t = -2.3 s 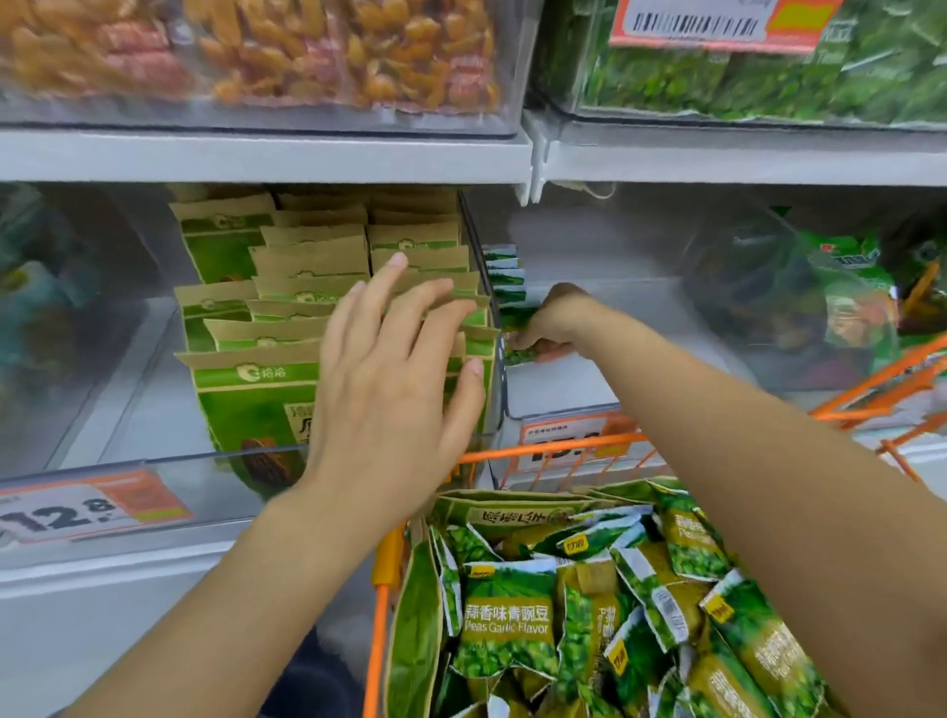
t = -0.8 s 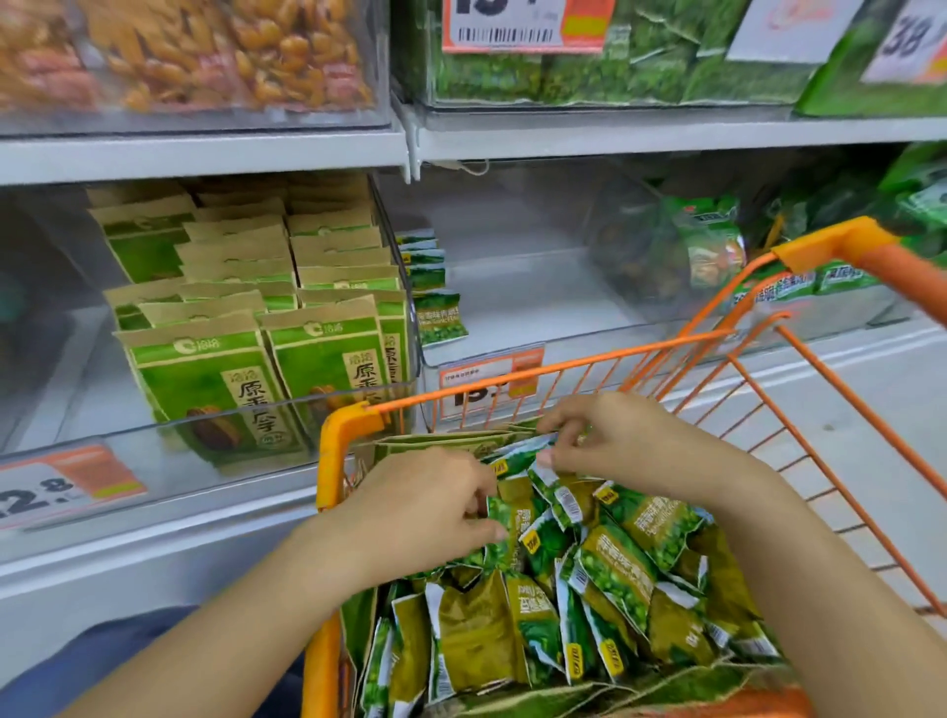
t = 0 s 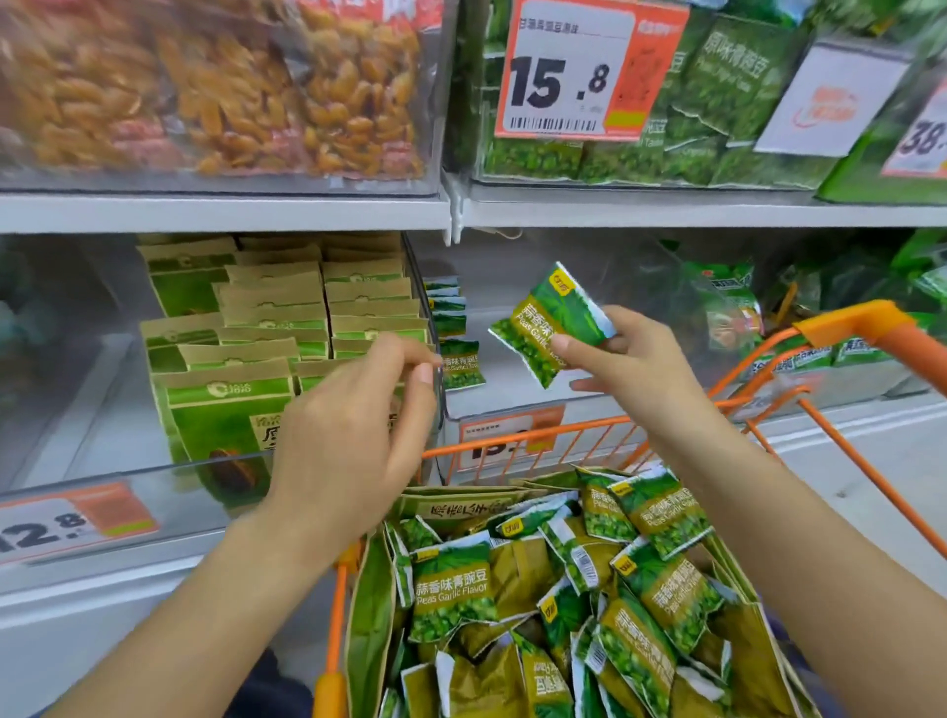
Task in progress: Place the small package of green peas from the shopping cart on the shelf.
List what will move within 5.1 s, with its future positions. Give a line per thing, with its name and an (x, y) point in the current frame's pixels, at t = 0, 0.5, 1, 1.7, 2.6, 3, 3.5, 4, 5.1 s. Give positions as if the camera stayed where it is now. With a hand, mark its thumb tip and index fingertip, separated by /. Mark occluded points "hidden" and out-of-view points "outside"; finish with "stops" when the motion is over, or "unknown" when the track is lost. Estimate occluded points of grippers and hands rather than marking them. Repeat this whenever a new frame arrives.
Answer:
small green pea packet: (552, 323) (465, 363) (461, 349) stops
small green pea packet: (661, 511) (661, 511) (661, 511) (661, 511) (662, 513) (558, 447) (522, 338) (466, 362) (476, 389)
left hand: (421, 363)/(432, 367) (410, 359)/(405, 324) (407, 362)/(405, 341) (407, 361)/(406, 344) (544, 447)/(561, 414) (574, 415)/(566, 440) (419, 358)/(424, 348) (414, 369)/(410, 346) (553, 672)/(586, 668)
right hand: (551, 342)/(557, 331) (447, 365)/(463, 356) (438, 362)/(469, 334) (449, 372)/(479, 328) (640, 492)/(678, 413) (574, 440)/(589, 362) (515, 339)/(542, 347) (456, 358)/(483, 358) (555, 472)/(558, 483)

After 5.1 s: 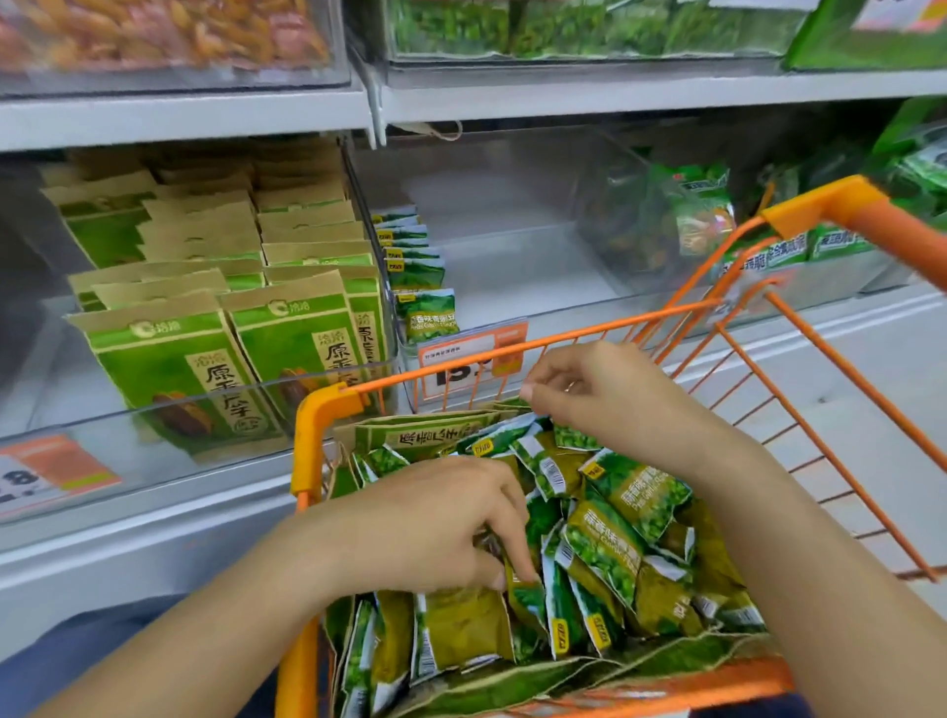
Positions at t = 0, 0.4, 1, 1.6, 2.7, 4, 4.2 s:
small green pea packet: hidden (470, 338) (502, 374) (447, 312) (430, 301) (419, 305) (419, 305)
small green pea packet: (577, 438) (577, 438) (577, 438) (577, 438) (577, 438) (578, 419) (564, 410)
left hand: (521, 570)/(554, 564) (447, 343)/(464, 334) (477, 345)/(475, 355) (368, 332)/(364, 304) (367, 345)/(368, 319) (466, 416)/(469, 399) (473, 442)/(483, 422)
right hand: (516, 387)/(521, 398) (518, 324)/(482, 364) (492, 367)/(477, 349) (438, 316)/(456, 282) (409, 317)/(420, 300) (561, 431)/(590, 413) (524, 429)/(585, 415)

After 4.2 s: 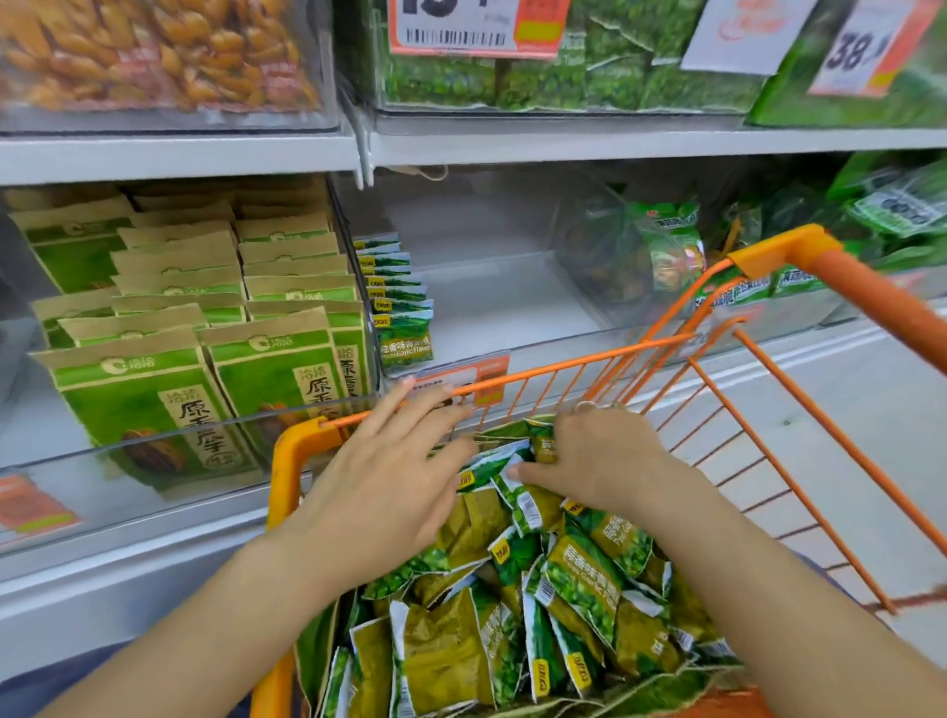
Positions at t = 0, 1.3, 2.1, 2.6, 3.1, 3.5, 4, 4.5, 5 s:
small green pea packet: (545, 441) (463, 287) (411, 348) (411, 348) (411, 348) (411, 348) hidden hidden hidden
small green pea packet: (407, 571) (407, 571) (407, 571) (423, 542) (429, 478) (479, 297) (409, 346) (412, 363) (412, 363)
left hand: (455, 477)/(465, 455) (352, 338)/(371, 321) (386, 375)/(408, 363) (451, 569)/(414, 478) (447, 447)/(416, 439) (371, 364)/(367, 334) (357, 369)/(362, 341) (362, 368)/(366, 336) (458, 631)/(448, 614)
right hand: (505, 461)/(565, 446) (457, 291)/(490, 296) (456, 313)/(455, 316) (472, 427)/(466, 428) (454, 426)/(442, 434) (499, 287)/(508, 288) (427, 352)/(434, 345) (442, 314)/(467, 324) (487, 437)/(494, 433)

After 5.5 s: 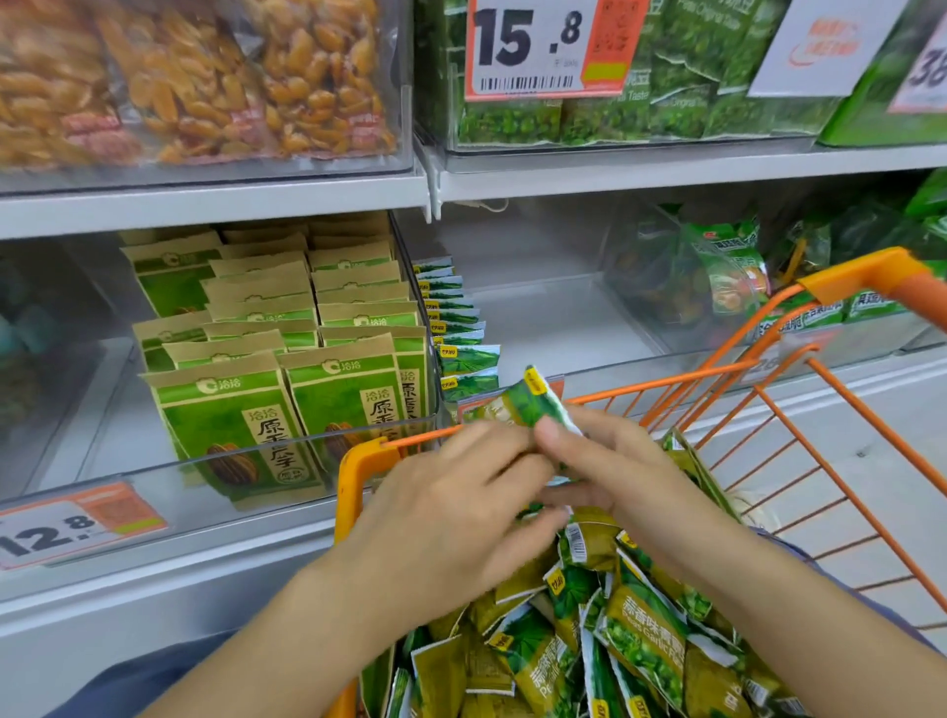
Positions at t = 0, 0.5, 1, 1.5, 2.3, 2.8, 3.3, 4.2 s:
small green pea packet: (525, 417) (515, 465) (519, 488) (508, 334) (475, 384) stops
small green pea packet: hidden hidden hidden hidden hidden hidden (584, 485) (533, 470)
left hand: (556, 495)/(543, 462) (516, 446)/(512, 430) (513, 434)/(519, 433) (416, 388)/(436, 382) (421, 404)/(433, 408) (485, 507)/(497, 504) (496, 463)/(508, 467) (532, 473)/(518, 428)
right hand: (529, 413)/(500, 432) (517, 486)/(499, 442) (519, 518)/(514, 481) (516, 324)/(520, 311) (485, 376)/(487, 369) (514, 481)/(516, 468) (576, 472)/(544, 458) (536, 433)/(525, 433)

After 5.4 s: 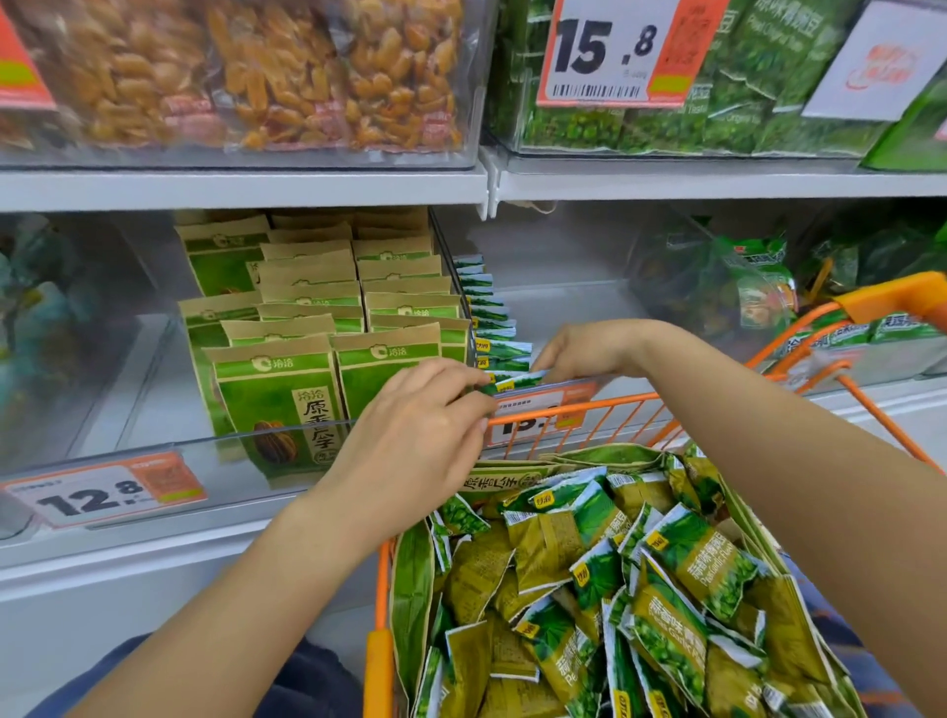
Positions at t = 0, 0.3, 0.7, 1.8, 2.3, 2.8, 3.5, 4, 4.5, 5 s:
small green pea packet: (545, 548) (545, 548) (545, 548) (545, 548) (550, 552) (558, 516) (579, 436) (576, 434) (557, 357) (523, 398)
left hand: (479, 421)/(486, 413) (480, 423)/(484, 414) (483, 424)/(488, 416) (483, 419)/(489, 417) (561, 516)/(573, 484) (568, 548)/(576, 464) (580, 452)/(573, 421) (580, 466)/(562, 414) (495, 399)/(502, 402) (494, 383)/(499, 387)
right hand: (540, 388)/(529, 391) (529, 383)/(523, 377) (512, 382)/(509, 379) (502, 285)/(511, 322) (599, 445)/(610, 467) (594, 435)/(593, 450) (595, 412)/(586, 426) (580, 444)/(575, 430) (561, 353)/(567, 349) (529, 378)/(531, 397)

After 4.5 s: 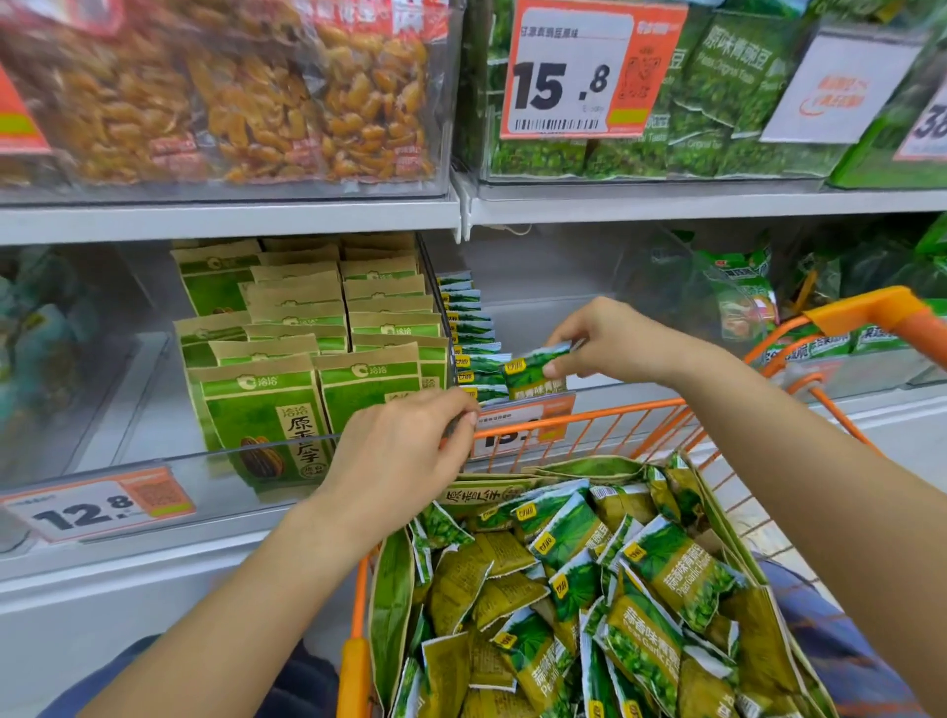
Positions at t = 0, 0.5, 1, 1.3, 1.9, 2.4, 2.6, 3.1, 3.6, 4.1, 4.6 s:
small green pea packet: (536, 372) (504, 412) (493, 394) (493, 394) (493, 394) (493, 394) (493, 394) (493, 394) hidden hidden hidden
small green pea packet: (574, 588) (574, 588) (574, 588) (574, 588) (574, 588) (575, 596) (571, 586) (573, 444) (573, 419) (556, 428) (572, 324)
left hand: (472, 413)/(480, 416) (469, 399)/(477, 402) (464, 411)/(472, 414) (472, 416)/(479, 421) (475, 413)/(482, 417) (592, 547)/(546, 547) (582, 559)/(556, 573) (544, 415)/(547, 436) (576, 446)/(571, 417) (553, 451)/(541, 390) (487, 372)/(470, 349)
right hand: (541, 367)/(546, 364) (511, 392)/(513, 410) (517, 324)/(527, 375) (486, 318)/(510, 359) (499, 283)/(500, 318) (612, 430)/(609, 458) (589, 437)/(592, 461) (578, 479)/(553, 440) (587, 465)/(566, 433) (572, 446)/(556, 430) (576, 317)/(592, 302)

